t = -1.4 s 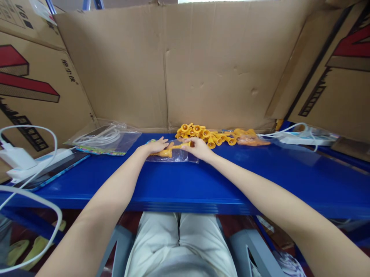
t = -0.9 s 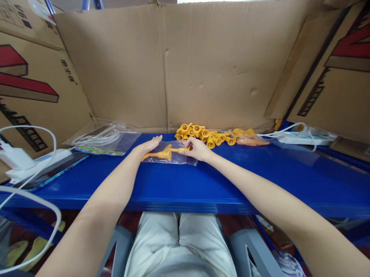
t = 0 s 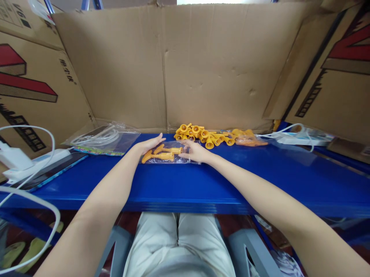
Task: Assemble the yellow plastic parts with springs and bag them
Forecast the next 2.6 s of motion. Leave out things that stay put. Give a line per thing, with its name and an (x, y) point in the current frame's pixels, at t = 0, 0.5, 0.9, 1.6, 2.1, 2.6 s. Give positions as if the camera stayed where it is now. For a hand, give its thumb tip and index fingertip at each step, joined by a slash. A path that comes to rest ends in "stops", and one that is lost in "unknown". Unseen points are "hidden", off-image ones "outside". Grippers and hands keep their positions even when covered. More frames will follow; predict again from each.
yellow plastic leg-shaped part: (169, 150) (167, 146) (168, 145) (170, 145) (169, 145) (163, 146)
right hand: (179, 156)/(179, 148) (175, 152)/(175, 143) (173, 154)/(172, 153) (179, 150)/(174, 149) (178, 154)/(171, 148) (175, 157)/(170, 147)

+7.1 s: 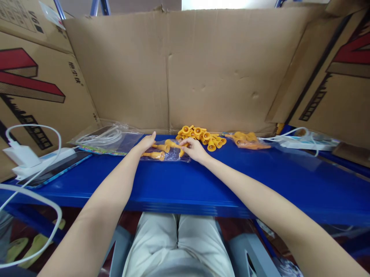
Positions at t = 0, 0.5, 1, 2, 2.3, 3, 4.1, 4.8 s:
yellow plastic leg-shaped part: (175, 146) (170, 147) (167, 145) stops
yellow plastic leg-shaped part: hidden hidden hidden hidden hidden hidden (211, 141) (198, 136)
left hand: (155, 132)/(157, 137) (156, 131)/(157, 135) (159, 136)/(157, 134) (167, 140)/(166, 135) (171, 140)/(169, 135) (165, 138)/(162, 135) (161, 137)/(157, 134) (163, 138)/(161, 135)
right hand: (182, 148)/(179, 146) (178, 150)/(175, 147) (176, 156)/(171, 147) (174, 155)/(166, 150) (172, 156)/(165, 150) (186, 143)/(182, 145) (214, 146)/(207, 142) (201, 139)/(196, 135)

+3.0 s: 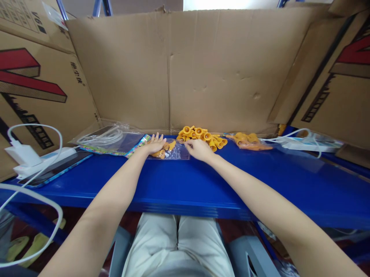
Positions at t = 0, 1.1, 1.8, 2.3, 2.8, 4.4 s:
yellow plastic leg-shaped part: hidden (212, 142) (199, 137) (188, 151) (180, 147) (167, 151)
left hand: (165, 138)/(163, 135) (161, 137)/(158, 134) (164, 138)/(161, 135) (159, 134)/(155, 132) unknown
right hand: (186, 143)/(183, 145) (215, 146)/(208, 142) (202, 140)/(197, 135) (190, 153)/(190, 151) (182, 149)/(181, 150) (178, 149)/(176, 150)

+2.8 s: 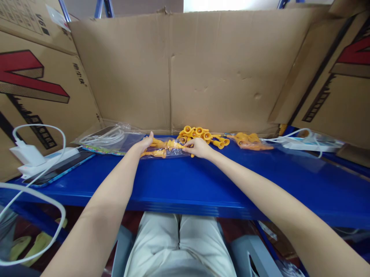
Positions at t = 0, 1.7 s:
yellow plastic leg-shaped part: (181, 147) (168, 151)

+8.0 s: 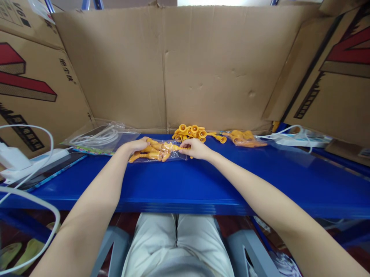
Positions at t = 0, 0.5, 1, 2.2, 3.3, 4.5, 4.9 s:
clear plastic bag with colorful header: (157, 151) (157, 150) (156, 151) (154, 150) (170, 154) (169, 157) (170, 158)
yellow plastic leg-shaped part: (179, 148) (165, 145) hidden hidden hidden hidden hidden
left hand: (150, 144)/(151, 142) (154, 134)/(155, 141) (153, 139)/(152, 136) (149, 132)/(146, 139) (162, 140)/(161, 139) (155, 138)/(159, 142) (159, 134)/(161, 139)
right hand: (179, 151)/(180, 152) (173, 148)/(173, 149) (172, 144)/(170, 145) (176, 136)/(175, 138) (190, 137)/(187, 137) (181, 141)/(187, 143) (182, 144)/(181, 146)

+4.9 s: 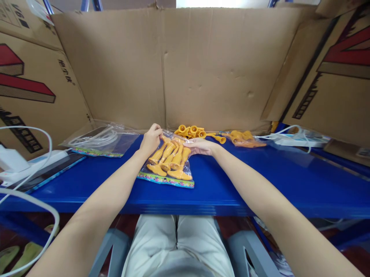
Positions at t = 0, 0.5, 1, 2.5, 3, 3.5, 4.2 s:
clear plastic bag with colorful header: (169, 159) (177, 142) (253, 115) (247, 134) stops
left hand: (158, 135)/(161, 140) (152, 129)/(156, 126) (151, 134)/(154, 128) (154, 137)/(156, 131) (152, 140)/(153, 134) (144, 146)/(138, 142) (138, 142)/(131, 132)
right hand: (182, 145)/(180, 147) (191, 129)/(189, 130) (255, 121)/(256, 119) (237, 129)/(239, 127) unknown

